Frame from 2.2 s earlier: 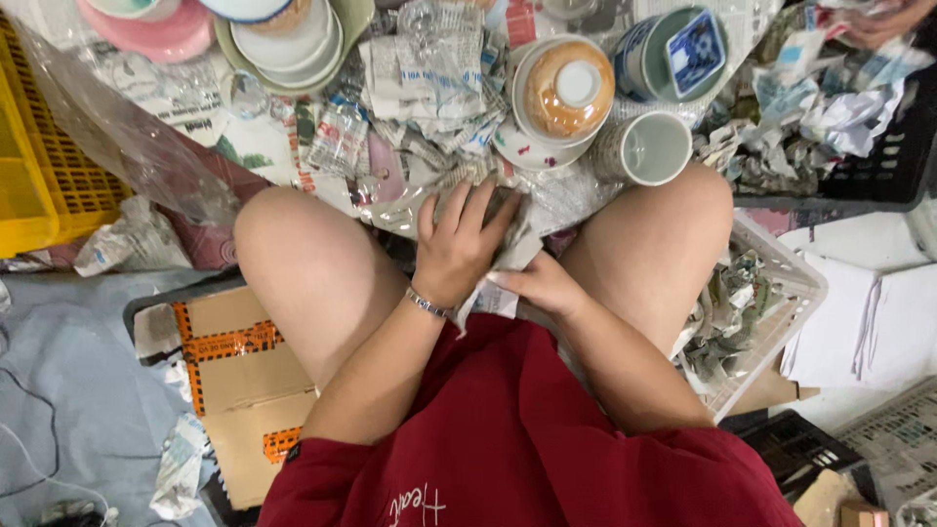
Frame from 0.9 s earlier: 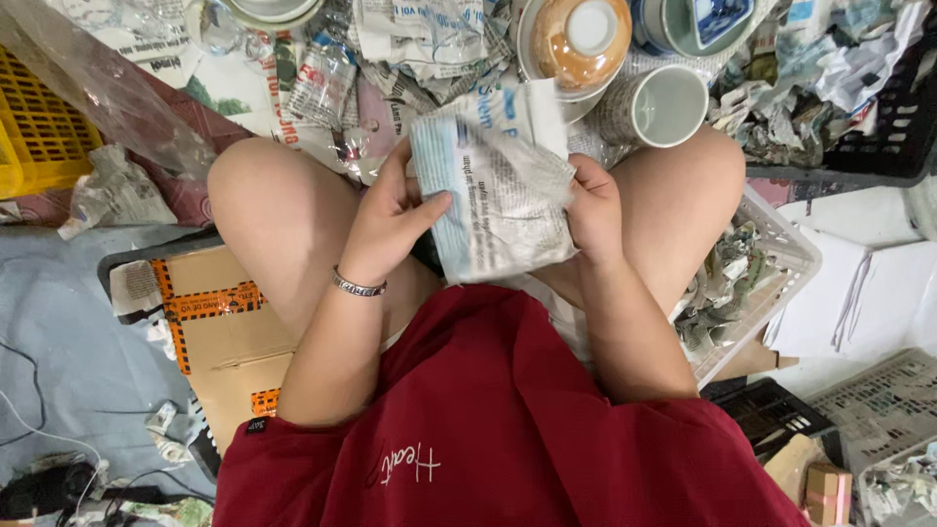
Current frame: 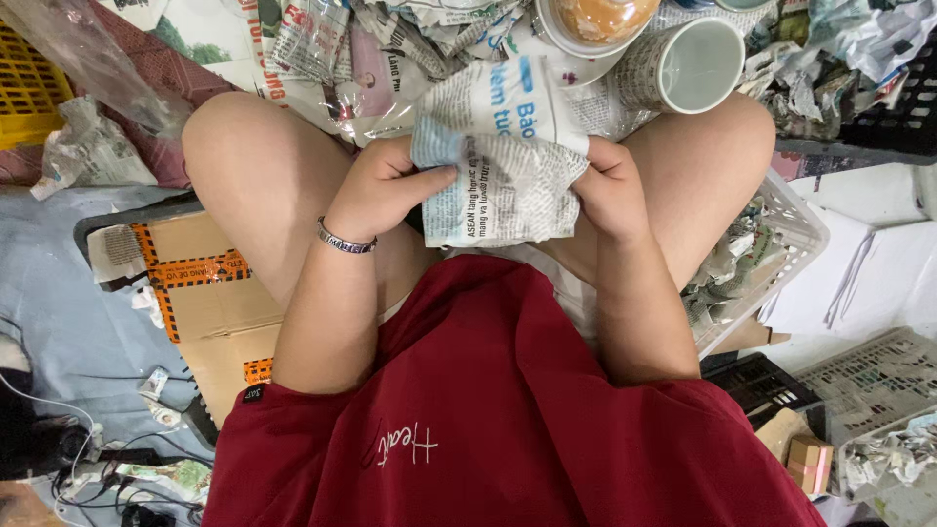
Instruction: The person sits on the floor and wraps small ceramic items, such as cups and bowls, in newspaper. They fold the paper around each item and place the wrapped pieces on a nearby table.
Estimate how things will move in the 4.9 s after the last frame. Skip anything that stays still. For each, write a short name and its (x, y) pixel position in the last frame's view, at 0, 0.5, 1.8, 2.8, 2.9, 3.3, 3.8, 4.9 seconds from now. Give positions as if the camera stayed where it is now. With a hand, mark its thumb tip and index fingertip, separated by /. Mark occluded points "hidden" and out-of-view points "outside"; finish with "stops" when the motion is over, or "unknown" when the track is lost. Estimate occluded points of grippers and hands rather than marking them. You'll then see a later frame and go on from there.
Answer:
small newspaper piece with blue print: (498, 158) (502, 205) (493, 165) (489, 151) (484, 148) (476, 152) (208, 36) (304, 38)
small clear glass: (312, 23) (312, 23) (312, 23) (312, 23) (312, 23) (312, 23) (312, 23) outside
left hand: (449, 177)/(457, 168) (425, 179)/(463, 172) (461, 158)/(451, 83) (467, 159)/(446, 69) (463, 154)/(440, 69) (461, 151)/(453, 99) (249, 88)/(261, 69) (341, 65)/(341, 93)
right hand: (558, 163)/(547, 141) (558, 191)/(552, 192) (517, 162)/(511, 150) (543, 158)/(524, 115) (547, 153)/(522, 123) (513, 169)/(506, 156) (390, 126)/(371, 62) (366, 72)/(346, 24)

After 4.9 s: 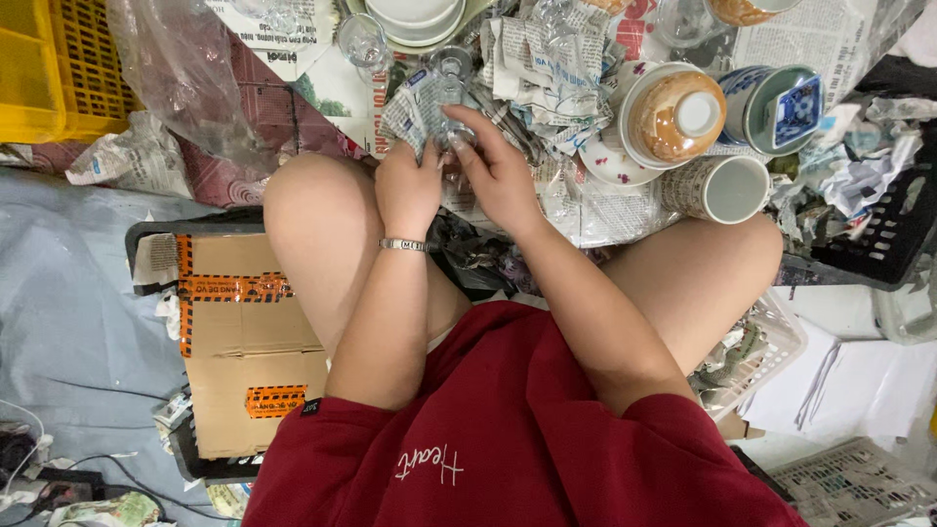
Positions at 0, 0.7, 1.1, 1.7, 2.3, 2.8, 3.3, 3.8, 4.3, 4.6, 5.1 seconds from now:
small newspaper piece with blue print: (417, 114) (418, 106) (439, 89) stops
large newspaper sheet with red headlines: hidden hidden hidden outside outside outside outside outside (503, 55) (468, 149) (448, 168)
left hand: (431, 135)/(420, 156) (443, 147)/(433, 165) (480, 224)/(466, 223) (546, 226)/(546, 218) (538, 165)/(549, 147) (553, 159)/(565, 138) (557, 167)/(565, 150) (556, 167)/(565, 150) (552, 195)/(572, 167) (482, 160)/(518, 119) (419, 223)/(456, 185)
right hand: (460, 148)/(455, 109) (434, 130)/(433, 79) (407, 143)/(405, 93) outside outside outside outside unknown

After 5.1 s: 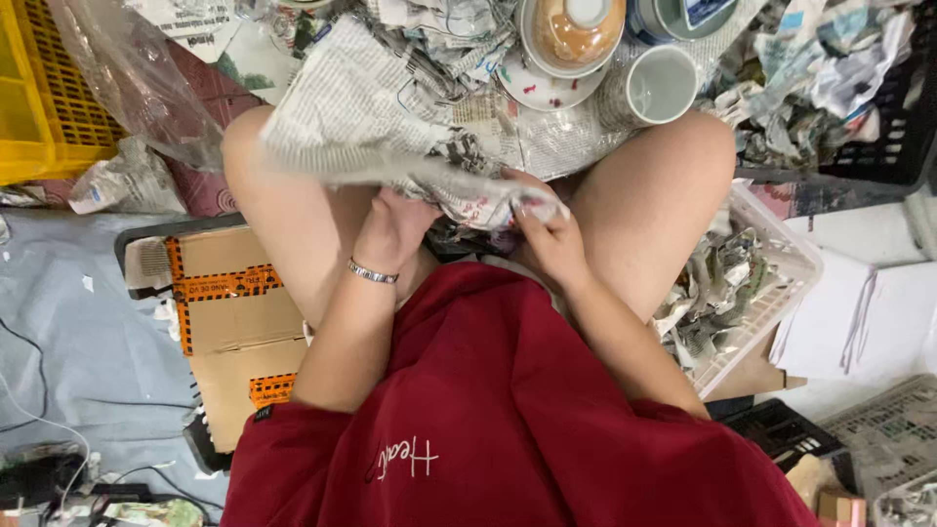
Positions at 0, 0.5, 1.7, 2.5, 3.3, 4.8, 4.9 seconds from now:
large newspaper sheet with red headlines: (395, 139) (401, 140) (374, 225) (479, 208) (470, 168) (543, 168) (537, 169)
left hand: (370, 199)/(406, 155) (335, 141)/(375, 111) (368, 183)/(408, 147) (463, 150)/(470, 102) (467, 187)/(407, 105) (481, 205)/(487, 179) (472, 199)/(481, 176)
right hand: (517, 213)/(503, 203) (513, 203)/(499, 198) (527, 198)/(510, 156) (492, 195)/(478, 186) (505, 178)/(506, 149) (600, 147)/(588, 137) (598, 150)/(584, 141)

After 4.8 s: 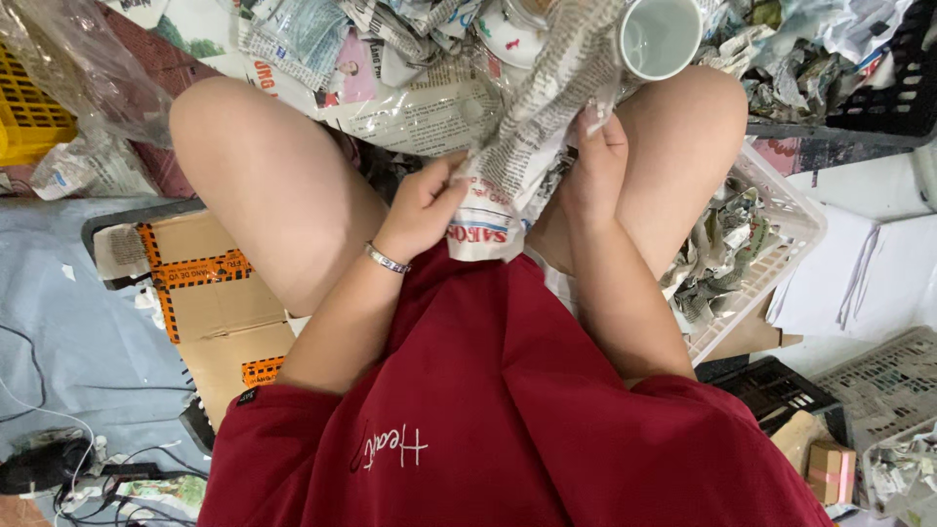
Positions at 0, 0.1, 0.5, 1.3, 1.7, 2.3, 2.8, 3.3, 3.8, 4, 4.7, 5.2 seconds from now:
large newspaper sheet with red headlines: (530, 139) (524, 141) (467, 165) (469, 191) (438, 154) (417, 94) (449, 144) (399, 131) (414, 167) (422, 176) (409, 128) (493, 115)
left hand: (466, 183)/(471, 154) (456, 176)/(465, 151) (446, 164)/(435, 118) (451, 164)/(456, 150) (401, 104)/(389, 95) (475, 183)/(440, 128) (426, 137)/(432, 130) (419, 148)/(421, 133) (418, 152)/(415, 105) (411, 139)/(420, 123) (383, 106)/(381, 92) (451, 154)/(455, 142)
right hand: (590, 114)/(577, 104) (589, 117)/(573, 108) (502, 167)/(494, 154) (490, 176)/(486, 138) (473, 188)/(473, 180) (482, 193)/(464, 151) (499, 166)/(498, 122) (465, 224)/(468, 142) (486, 169)/(479, 159) (486, 181)/(477, 164) (468, 197)/(473, 177) (516, 136)/(511, 130)

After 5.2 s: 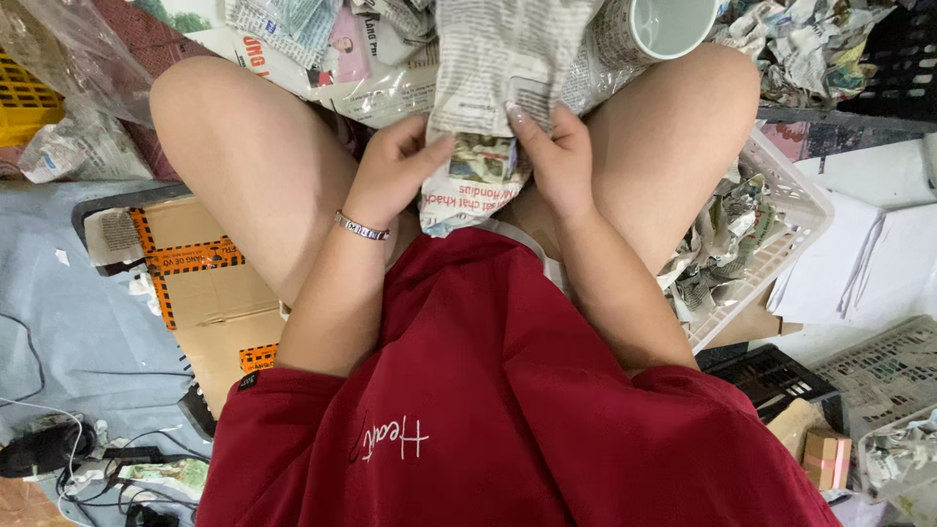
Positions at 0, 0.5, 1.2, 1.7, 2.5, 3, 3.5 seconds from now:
large newspaper sheet with red headlines: (490, 102) (468, 124) (526, 88) (518, 90) (520, 77) (520, 112) (481, 146)
left hand: (447, 143)/(451, 131) (442, 157)/(458, 148) (407, 136)/(391, 117) (468, 158)/(440, 98) (394, 113)/(406, 121) (410, 143)/(427, 98) (452, 172)/(461, 144)
right hand: (513, 124)/(509, 118) (503, 123)/(531, 83) (568, 107)/(580, 96) (558, 108)/(567, 102) (591, 96)/(587, 75) (548, 117)/(535, 111) (513, 147)/(509, 125)

